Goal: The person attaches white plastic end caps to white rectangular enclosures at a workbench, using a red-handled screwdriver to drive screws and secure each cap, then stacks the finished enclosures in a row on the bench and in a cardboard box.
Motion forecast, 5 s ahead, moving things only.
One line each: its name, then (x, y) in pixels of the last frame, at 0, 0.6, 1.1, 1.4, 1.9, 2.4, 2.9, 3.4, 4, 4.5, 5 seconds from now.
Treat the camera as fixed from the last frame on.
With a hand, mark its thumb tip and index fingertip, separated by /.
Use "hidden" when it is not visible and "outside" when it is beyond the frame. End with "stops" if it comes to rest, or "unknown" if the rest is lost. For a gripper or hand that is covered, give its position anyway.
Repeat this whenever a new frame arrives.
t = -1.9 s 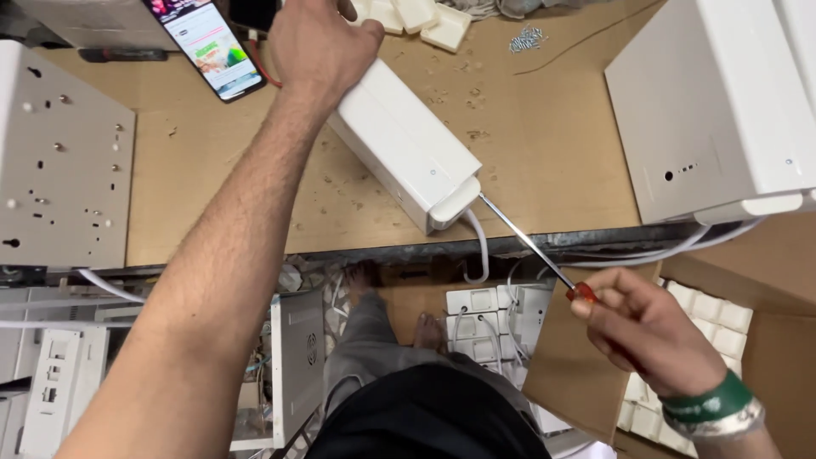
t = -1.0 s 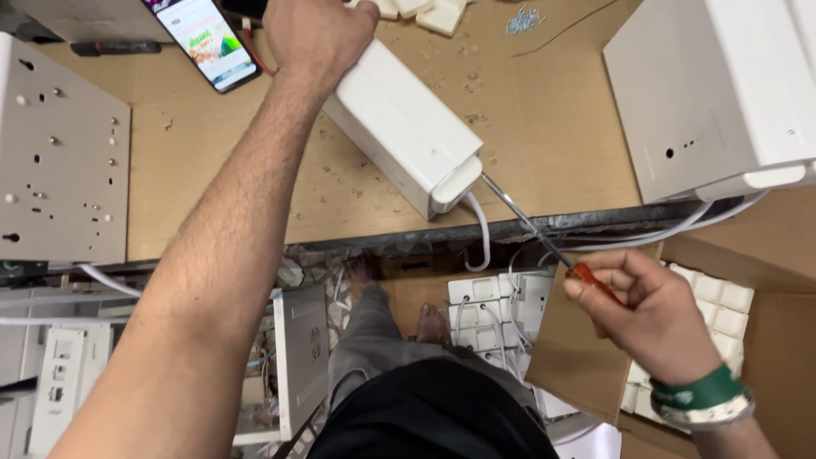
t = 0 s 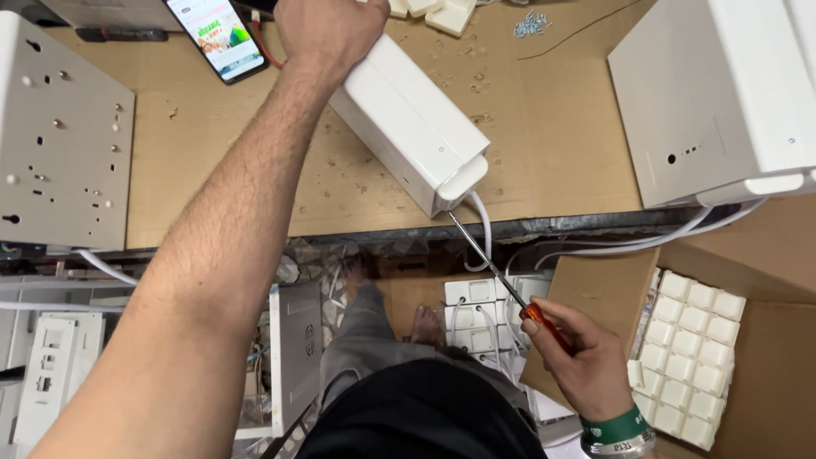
red-handled screwdriver: (520, 303) (523, 290) (512, 289) (515, 298) (520, 290) (507, 296) (505, 304) (507, 301) (502, 303) stops
right hand: (532, 328)/(535, 304) (524, 309)/(542, 287) (525, 305)/(526, 299) (535, 297)/(524, 313) (523, 310)/(536, 297) (520, 321)/(521, 307) (509, 327)/(514, 312) (514, 324)/(513, 313) (520, 322)/(518, 316) (523, 316)/(514, 326) (513, 320)/(504, 329)

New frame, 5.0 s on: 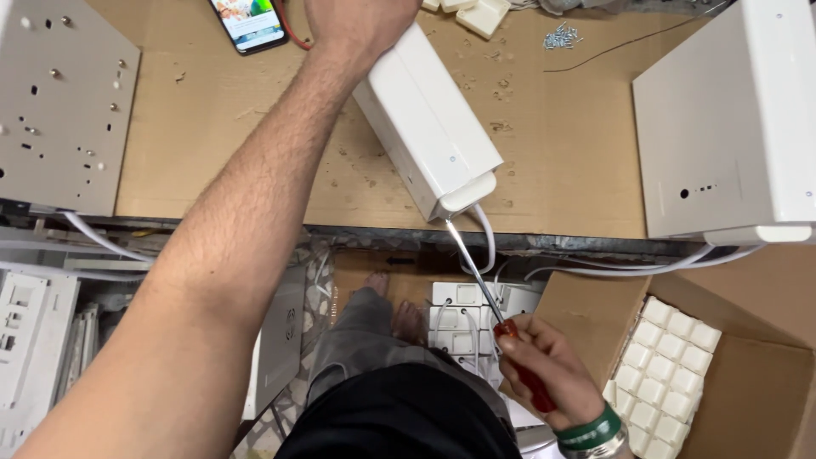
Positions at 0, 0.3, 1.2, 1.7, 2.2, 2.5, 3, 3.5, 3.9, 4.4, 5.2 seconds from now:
red-handled screwdriver: (498, 316) (493, 317) (491, 313) (529, 214) (529, 205) (523, 202) (523, 198) (515, 211) (480, 208) (518, 218) (488, 201)
white rectangular enclosure: (418, 111) (411, 111) (414, 107) (422, 109) (419, 106) (416, 108) (416, 109) (414, 96) (422, 97) (419, 109) (398, 98)
left hand: outside outside outside outside outside outside outside outside outside outside/(392, 2) outside
right hand: (510, 335)/(499, 342) (515, 328)/(501, 336) (509, 328)/(498, 340) (478, 203)/(483, 214) (468, 195)/(468, 201) (465, 196)/(464, 197) (468, 196)/(468, 197) (443, 219)/(495, 208) (446, 207)/(494, 195) (483, 214)/(475, 224) (458, 210)/(455, 229)

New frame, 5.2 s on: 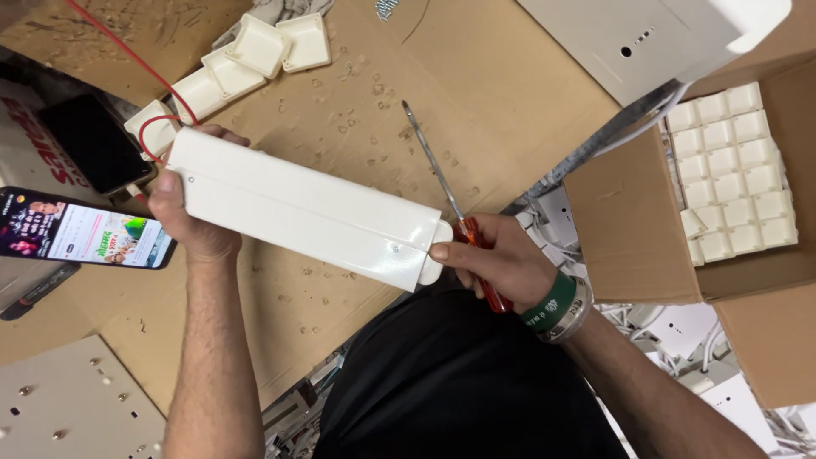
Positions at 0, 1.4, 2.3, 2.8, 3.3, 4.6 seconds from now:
red-handled screwdriver: (458, 214) (468, 225) (564, 167) (703, 18) outside (498, 217)
white rectangular enclosure: (303, 210) (304, 214) (437, 140) (565, 13) (570, 4) outside
left hand: (167, 176)/(219, 133) (163, 181)/(214, 140) (316, 35)/(334, 13) outside outside (481, 201)/(482, 185)
right hand: (439, 251)/(452, 260) (439, 275)/(450, 270) (528, 221)/(579, 129) (652, 81)/(730, 21) (666, 59)/(738, 6) (507, 248)/(520, 217)

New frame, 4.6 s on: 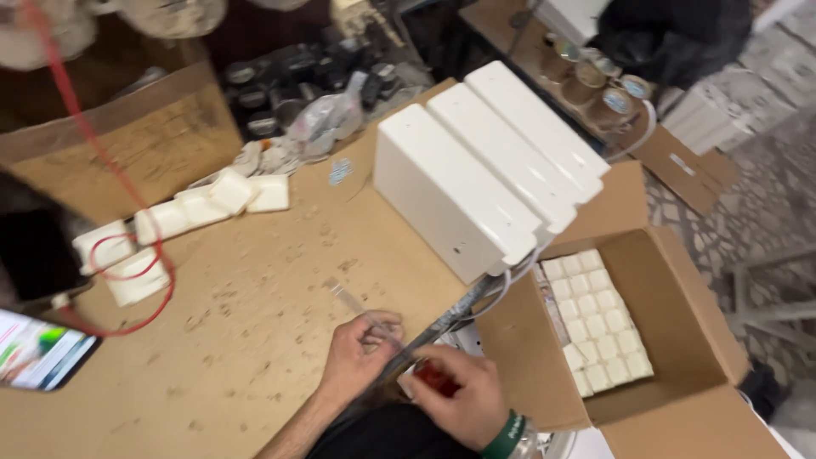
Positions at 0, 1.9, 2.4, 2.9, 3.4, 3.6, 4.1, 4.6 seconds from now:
red-handled screwdriver: (402, 351) (148, 417) outside outside (106, 244) (149, 211) (179, 200) (213, 219)
white rectangular enclosure: hidden outside outside hidden outside (111, 393) (161, 352) (125, 367)
right hand: (408, 377)/(418, 351) outside unknown

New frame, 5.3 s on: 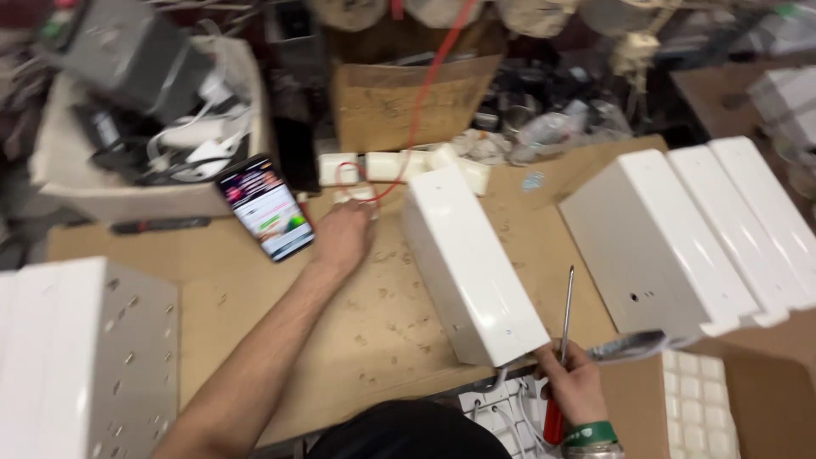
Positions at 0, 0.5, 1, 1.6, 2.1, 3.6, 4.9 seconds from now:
red-handled screwdriver: (562, 357) (547, 342) (531, 327) stops
white plastic end cap: (356, 198) (389, 299) (382, 313) (386, 312) (389, 311) (405, 312) (405, 318)
left hand: (367, 224)/(365, 216) (377, 297)/(381, 290) (370, 326)/(363, 311) (378, 325)/(364, 311) (377, 323)/(367, 311) (388, 319)/(381, 311) (409, 376)/(421, 361)
right hand: (540, 349)/(538, 348) (504, 301)/(508, 287) (535, 204)/(539, 197) (536, 202)/(538, 196) (531, 203)/(533, 196) (576, 313)/(576, 304) (521, 416)/(525, 402)

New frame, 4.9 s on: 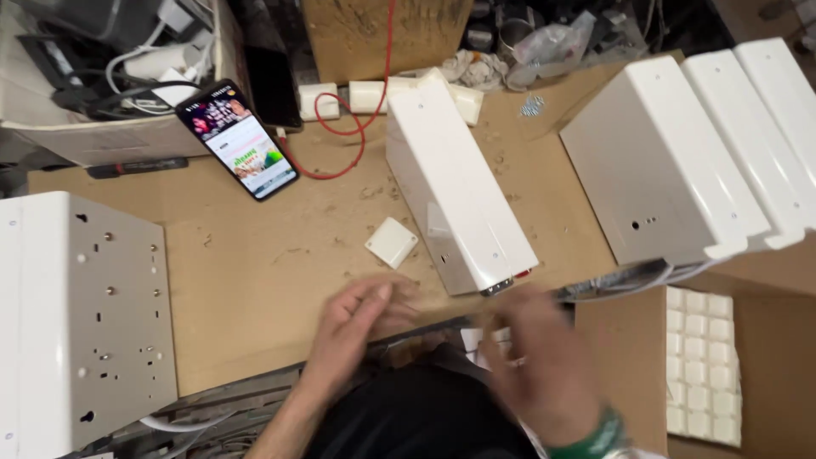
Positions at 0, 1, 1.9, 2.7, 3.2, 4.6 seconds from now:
red-handled screwdriver: (520, 274) (545, 306) (557, 438) (557, 448) (552, 455) (601, 364)
white plastic end cap: (391, 242) (391, 242) (391, 242) (391, 242) (391, 242) (550, 405)
small silver screw: hidden hidden (476, 367) (480, 378) (465, 384) hidden
left hand: (382, 292)/(397, 280) (385, 338)/(402, 330) (459, 372)/(467, 363) (471, 376)/(478, 369) (458, 382)/(465, 382) (535, 422)/(539, 399)
right hand: (487, 321)/(489, 306) (539, 349)/(536, 333) outside/(569, 440) outside/(570, 449) outside/(566, 447) (565, 419)/(588, 382)

